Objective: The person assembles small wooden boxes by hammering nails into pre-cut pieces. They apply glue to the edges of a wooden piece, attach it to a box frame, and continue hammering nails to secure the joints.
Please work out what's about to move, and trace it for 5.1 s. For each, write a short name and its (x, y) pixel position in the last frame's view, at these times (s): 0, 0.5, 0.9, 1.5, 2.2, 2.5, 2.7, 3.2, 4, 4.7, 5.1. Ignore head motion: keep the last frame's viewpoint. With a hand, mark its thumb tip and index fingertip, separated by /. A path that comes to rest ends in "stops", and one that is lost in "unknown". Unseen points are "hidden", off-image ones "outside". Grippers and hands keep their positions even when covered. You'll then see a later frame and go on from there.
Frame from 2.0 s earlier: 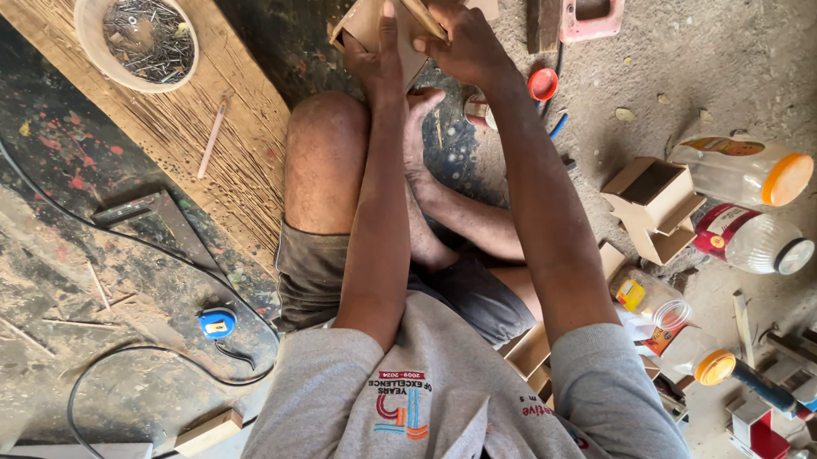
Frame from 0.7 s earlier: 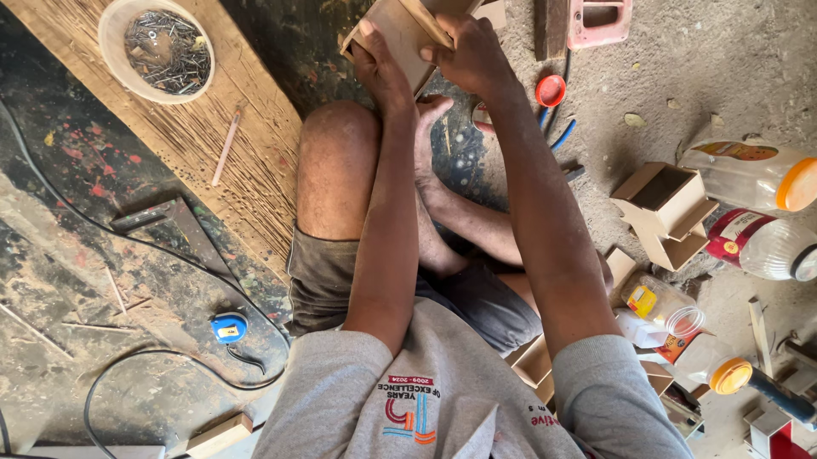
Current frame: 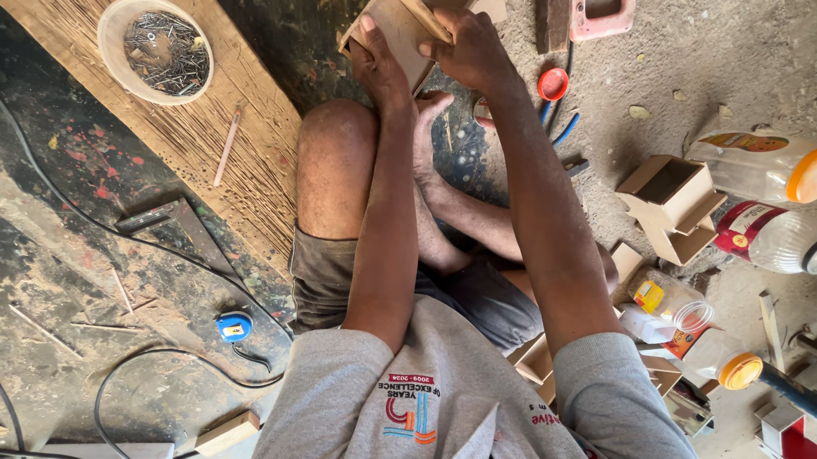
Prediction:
small wooden box with compartments: (403, 31) (404, 31) (403, 32) (400, 31) (399, 31) (401, 28) (402, 30) (421, 44) (458, 267) (426, 289) (437, 287)
left hand: (360, 16)/(365, 8) (364, 15)/(367, 10) (366, 13)/(379, 17) (357, 17)/(369, 14) (354, 19)/(384, 40) (378, 32)/(350, 37) (397, 87)/(347, 52) (381, 27)/(377, 22) (448, 353)/(442, 345) (389, 370)/(377, 361) (412, 396)/(393, 321)
right hand: (413, 44)/(422, 9) (411, 45)/(424, 7) (413, 45)/(425, 9) (411, 45)/(425, 6) (412, 47)/(424, 10) (413, 44)/(428, 10) (422, 50)/outside (476, 2)/outside (534, 245)/(546, 183) (509, 278)/(527, 226) (524, 267)/(549, 215)

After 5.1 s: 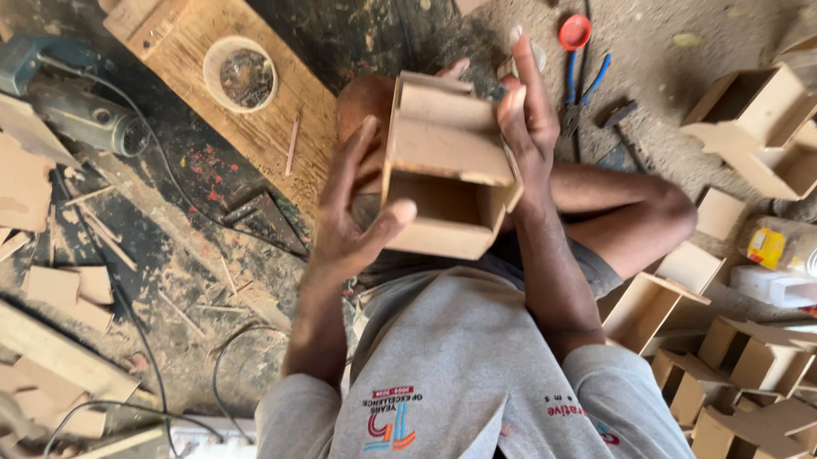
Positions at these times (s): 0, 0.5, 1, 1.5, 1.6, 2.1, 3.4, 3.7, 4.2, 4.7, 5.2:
small wooden box with compartments: (447, 163) (427, 50) (427, 15) (405, 17) (406, 17) (417, 13) (407, 30) stops
small red and white glue bottle: (534, 60) (534, 60) (534, 60) (517, 74) (517, 74) (544, 67) (648, 68) stops
hammer with wooden handle: (627, 135) (627, 135) (627, 135) (627, 135) (627, 135) (627, 135) (627, 135) (627, 135) (627, 135) (627, 135) (624, 115)
left hand: (404, 208)/(373, 131) (411, 96)/outside (425, 38)/outside (409, 45)/outside (409, 43)/outside (421, 48)/outside (252, 72)/(243, 57) (240, 57)/(245, 56) (252, 82)/(259, 78) (267, 134)/(265, 128) (279, 165)/(277, 156)
right hand: (508, 96)/(525, 43) (581, 62)/(606, 3) (539, 78)/(562, 56) (524, 68)/(536, 60) (525, 67)/(540, 71) (540, 46)/(575, 15) (584, 80)/(645, 56) (567, 98)/(604, 74) (561, 110)/(602, 74) (611, 138)/(656, 90) (614, 140)/(642, 99)

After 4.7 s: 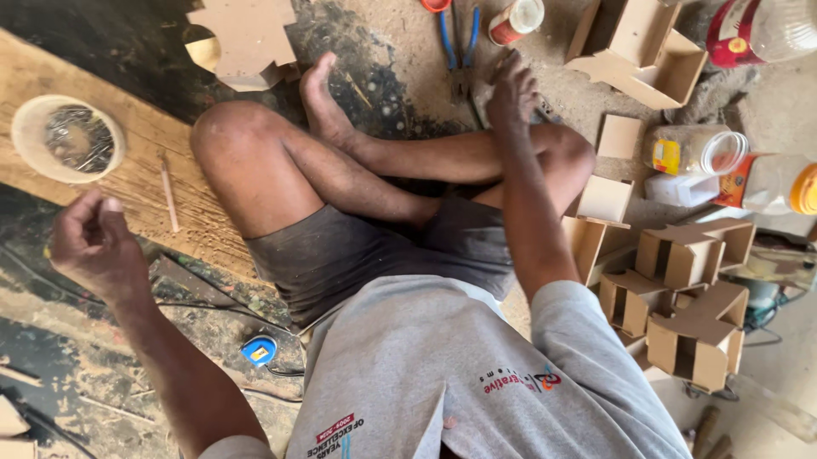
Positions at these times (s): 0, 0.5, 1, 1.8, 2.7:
hammer with wooden handle: (536, 102) (508, 64) (454, 106) (438, 141) (430, 136)
left hand: (111, 206)/(105, 201) (127, 248)/(118, 240) (248, 148)/(240, 130) (177, 99)/(171, 89) (65, 131)/(71, 132)
right hand: (497, 96)/(523, 38) (500, 98)/(513, 50) (455, 117)/(472, 76) (425, 139)/(430, 110) (404, 140)/(415, 108)

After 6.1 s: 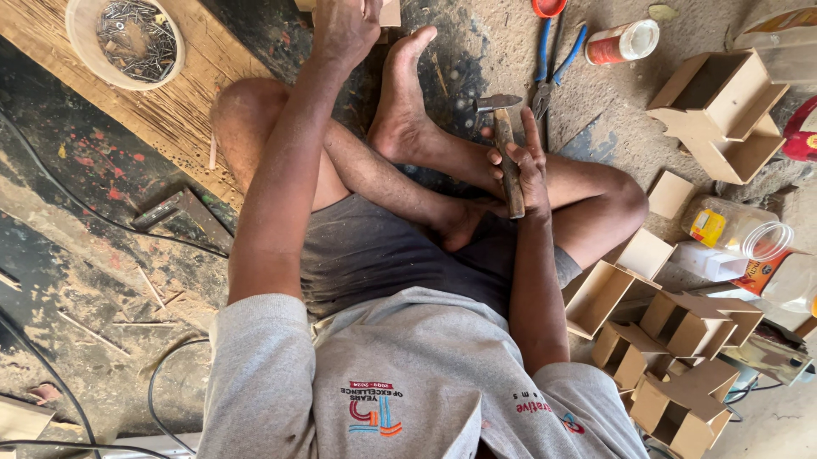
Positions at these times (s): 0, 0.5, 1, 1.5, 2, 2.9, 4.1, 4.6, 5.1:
hammer with wooden handle: (504, 138) (503, 132) (437, 17) (424, 14) (424, 13) (422, 3) outside (425, 11) (433, 3)
right hand: (512, 145)/(528, 106) (499, 139)/(542, 86) (442, 64)/(469, 14) (434, 53)/outside (432, 58)/(452, 7) (428, 52)/outside (435, 47)/outside (439, 52)/(454, 2) (435, 49)/outside

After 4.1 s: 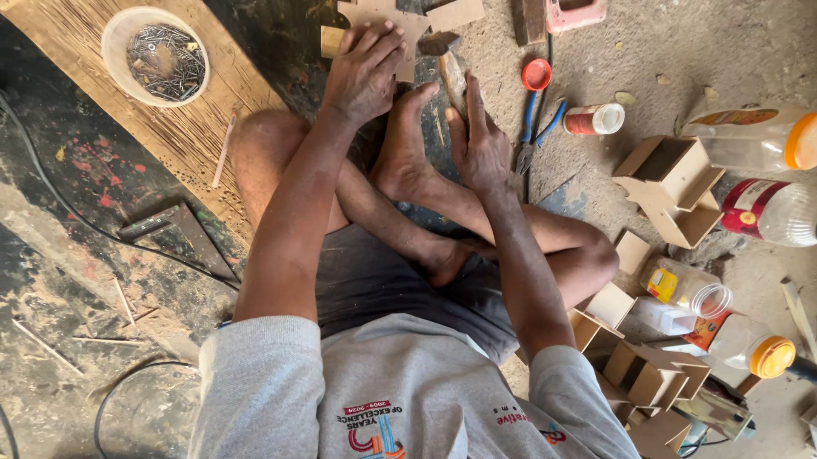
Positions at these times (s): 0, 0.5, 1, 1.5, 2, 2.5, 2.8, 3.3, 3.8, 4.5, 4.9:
hammer with wooden handle: (451, 74) (440, 82) (450, 77) (449, 73) (438, 76) (434, 76) (435, 74) (497, 142) (492, 171) stops
left hand: (392, 73)/(402, 45) (392, 67)/(405, 47) (392, 67)/(406, 43) (393, 66)/(405, 43) (391, 69)/(405, 46) (393, 68)/(404, 46) (393, 66)/(411, 50) (353, 71)/(356, 44) (188, 57)/(174, 43) (171, 68)/(174, 63) (182, 73)/(182, 71)
right hand: (448, 112)/(473, 72) (448, 115)/(466, 77) (447, 114)/(469, 74) (447, 113)/(469, 74) (446, 115)/(467, 76) (442, 116)/(461, 74) (445, 115)/(466, 74) (488, 167)/(498, 141) (480, 193)/(488, 174) stops

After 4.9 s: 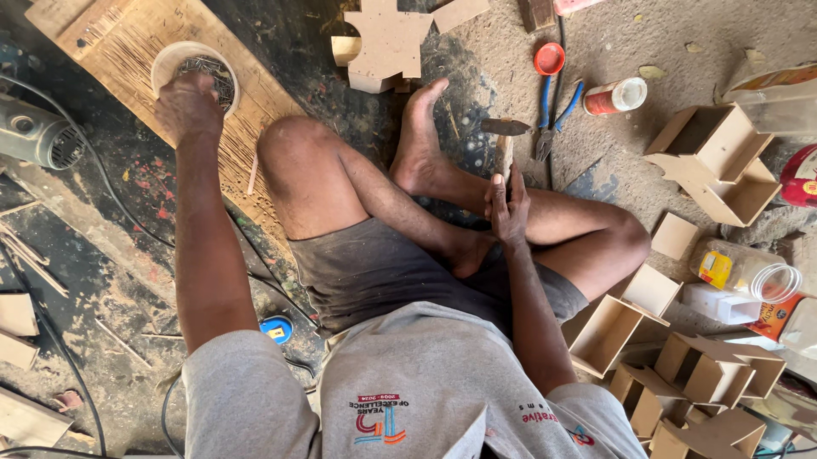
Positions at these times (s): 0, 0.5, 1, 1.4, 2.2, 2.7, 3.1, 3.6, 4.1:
hammer with wooden handle: (504, 156) (502, 154) (503, 151) (502, 149) (504, 148) (505, 148) (503, 148) (465, 56) (449, 33)
left hand: (212, 90)/(212, 88) (205, 64)/(210, 69) (384, 15)/(403, 11) (408, 9)/(418, 12) (408, 14)/(420, 11) (414, 13)/(420, 2) (416, 10)/outside (415, 11)/outside (409, 17)/outside
right hand: (498, 175)/(507, 152) (497, 173)/(506, 153) (497, 172)/(506, 152) (498, 169)/(506, 151) (498, 169)/(508, 151) (498, 169)/(509, 153) (498, 168)/(508, 151) (469, 94)/(490, 55) (456, 72)/(470, 34)

